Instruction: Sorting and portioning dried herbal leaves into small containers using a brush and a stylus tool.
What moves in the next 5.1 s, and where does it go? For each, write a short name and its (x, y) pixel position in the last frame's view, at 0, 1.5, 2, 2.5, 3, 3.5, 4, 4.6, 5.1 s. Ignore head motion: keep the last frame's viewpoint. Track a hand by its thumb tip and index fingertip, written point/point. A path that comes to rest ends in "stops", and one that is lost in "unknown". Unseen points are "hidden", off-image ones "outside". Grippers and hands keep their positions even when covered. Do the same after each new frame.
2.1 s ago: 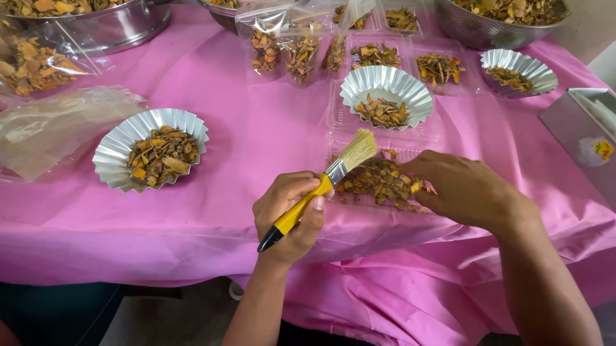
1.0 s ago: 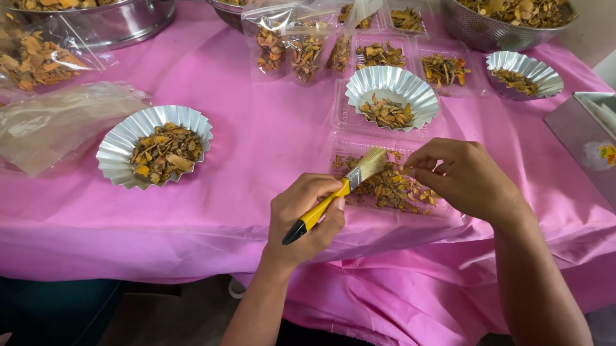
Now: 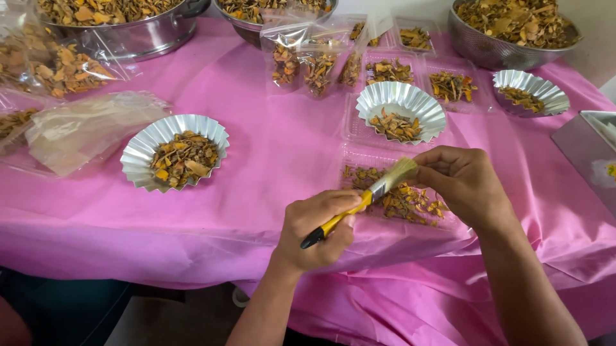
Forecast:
yellow-handled paintbrush: (363, 200) (355, 209) (355, 209) (341, 200) (343, 200) (346, 202) (346, 202) (353, 198) (349, 204)
left hand: (348, 217)/(359, 203) (343, 218)/(345, 212) (344, 223)/(349, 211) (333, 213)/(332, 202) (337, 211)/(335, 200) (341, 213)/(339, 202) (339, 208)/(337, 207) (344, 210)/(344, 201) (341, 211)/(341, 208)
right hand: (409, 172)/(405, 169) (415, 183)/(406, 168) (419, 165)/(414, 169) (545, 192)/(531, 202) (491, 205)/(488, 200) (483, 203)/(479, 193) (420, 184)/(419, 185) (415, 177)/(406, 169) (412, 183)/(404, 177)

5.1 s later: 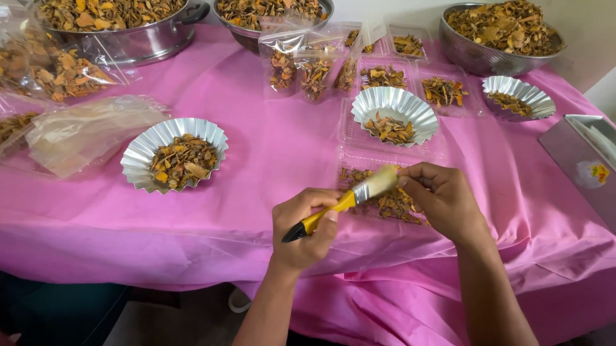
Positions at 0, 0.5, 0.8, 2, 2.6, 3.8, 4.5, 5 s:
yellow-handled paintbrush: (344, 203) (341, 208) (340, 204) (338, 201) (337, 201) (342, 219) (351, 208) (351, 212)
small dried herb piece: hidden hidden hidden hidden (393, 175) (391, 183) (403, 183) (412, 183)
left hand: (336, 209)/(336, 207) (332, 213)/(332, 212) (330, 210)/(331, 209) (330, 207)/(330, 208) (329, 207)/(329, 207) (339, 222)/(337, 224) (344, 214)/(344, 215) (337, 222)/(340, 214)
right hand: (405, 184)/(397, 178) (409, 183)/(396, 181) (407, 185)/(394, 186) (393, 192)/(391, 185) (401, 191)/(391, 170) (400, 182)/(399, 175) (406, 182)/(403, 173) (411, 187)/(403, 181)

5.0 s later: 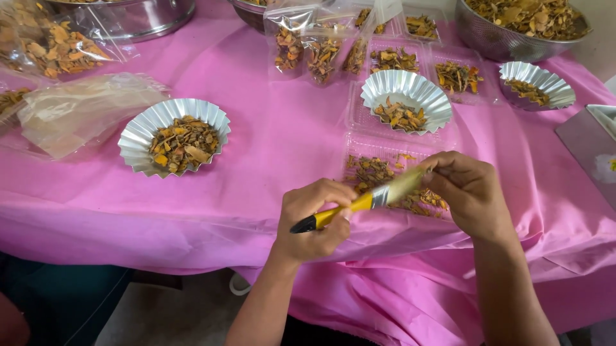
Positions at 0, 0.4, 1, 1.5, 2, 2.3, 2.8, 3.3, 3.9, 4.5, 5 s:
yellow-handled paintbrush: (361, 202) (356, 202) (348, 167) (356, 177) (356, 185) (356, 188) (365, 190) (358, 189) (353, 211) (341, 196) (341, 196)
small dried herb piece: hidden hidden hidden hidden (395, 176) (405, 167) (412, 164) (418, 160) (422, 161) hidden hidden
left hand: (346, 212)/(350, 205) (345, 208)/(344, 203) (338, 194)/(334, 180) (348, 202)/(352, 186) (346, 202)/(350, 191) (344, 206)/(350, 195) (351, 213)/(354, 197) (340, 212)/(346, 197) (334, 209)/(343, 209) (320, 204)/(328, 201) (321, 205)/(330, 200)
right hand: (424, 177)/(416, 171) (435, 131)/(439, 124) (404, 182)/(396, 175) (379, 186)/(383, 183) (401, 176)/(393, 172) (413, 170)/(407, 162) (417, 160)/(412, 157) (420, 163)/(413, 163) (431, 162)/(424, 169) (449, 152)/(444, 172) (394, 198)/(384, 192)

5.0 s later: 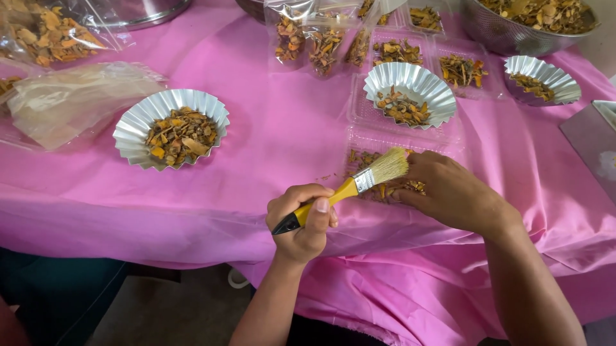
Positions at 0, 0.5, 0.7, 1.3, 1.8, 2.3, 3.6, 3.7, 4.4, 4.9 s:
yellow-handled paintbrush: (344, 190) (345, 190) (345, 191) (345, 190) (358, 193) (353, 192) (347, 188) (349, 186) (373, 192) (371, 190)
left hand: (323, 200)/(332, 194) (325, 201)/(332, 195) (326, 202)/(333, 195) (330, 199)/(336, 197) (346, 209)/(351, 203) (336, 208)/(343, 199) (331, 202)/(336, 192) (333, 201)/(337, 191) (364, 202)/(372, 197) (360, 198)/(365, 191)
right hand: (396, 193)/(386, 186) (397, 184)/(417, 190) (402, 182)/(424, 190) (389, 192)/(417, 192) (409, 163)/(405, 160) (413, 164)/(410, 165) outside outside (418, 329)/(408, 344) (415, 323)/(407, 342)

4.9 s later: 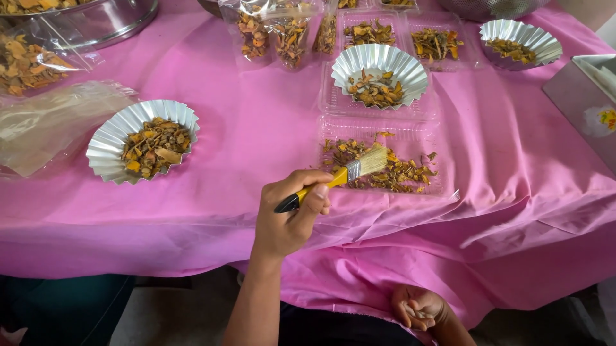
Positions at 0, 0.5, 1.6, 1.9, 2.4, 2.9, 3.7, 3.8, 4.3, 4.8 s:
yellow-handled paintbrush: (335, 179) (321, 173) (313, 181) (314, 174) (325, 181) (314, 146) (322, 157) (321, 161) (331, 173) (329, 162)
left hand: (322, 188)/(331, 181) (306, 180)/(316, 177) (273, 184)/(290, 174) (267, 186)/(291, 176) (286, 192)/(307, 176) (279, 185)/(280, 159) (286, 187)/(288, 164) (286, 188)/(290, 165) (295, 192)/(304, 180) (303, 191)/(309, 175)
right hand: (412, 304)/(406, 324) (410, 301)/(404, 323) (410, 299)/(404, 322) (409, 299)/(404, 323) (409, 300)/(405, 322) (437, 278)/(442, 289) (380, 174)/(381, 174) (378, 178)/(387, 181) (405, 156)/(395, 149) (409, 157)/(404, 153)

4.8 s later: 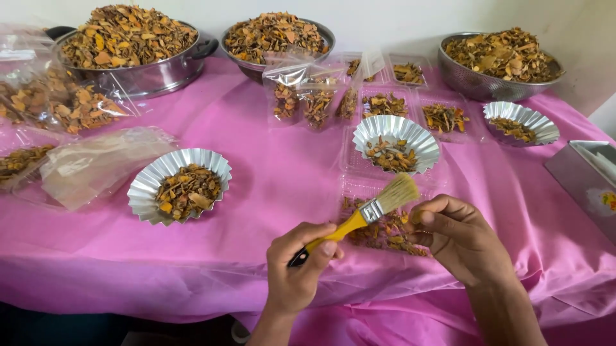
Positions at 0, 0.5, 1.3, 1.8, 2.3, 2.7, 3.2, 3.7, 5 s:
yellow-handled paintbrush: (356, 219) (361, 228) (360, 225) (366, 233) (355, 222) (360, 237) (358, 242) (361, 235) (372, 185)
small dried herb piece: (417, 217) hidden hidden hidden (425, 204) (417, 207) (418, 203) (418, 203) hidden
left hand: (332, 244)/(336, 229) (340, 252)/(345, 241) (337, 249)/(341, 238) (340, 255)/(345, 245) (338, 246)/(340, 235) (347, 253)/(350, 246) (344, 261)/(346, 254) (347, 256)/(349, 248) (383, 184)/(396, 181)
right hand: (426, 219)/(422, 215) (421, 214)/(421, 216) (417, 217)/(416, 220) (437, 214)/(432, 206) (429, 211)/(431, 206) (424, 208)/(425, 199) (423, 208)/(422, 200) (420, 207)/(419, 204) (422, 169)/(424, 166)

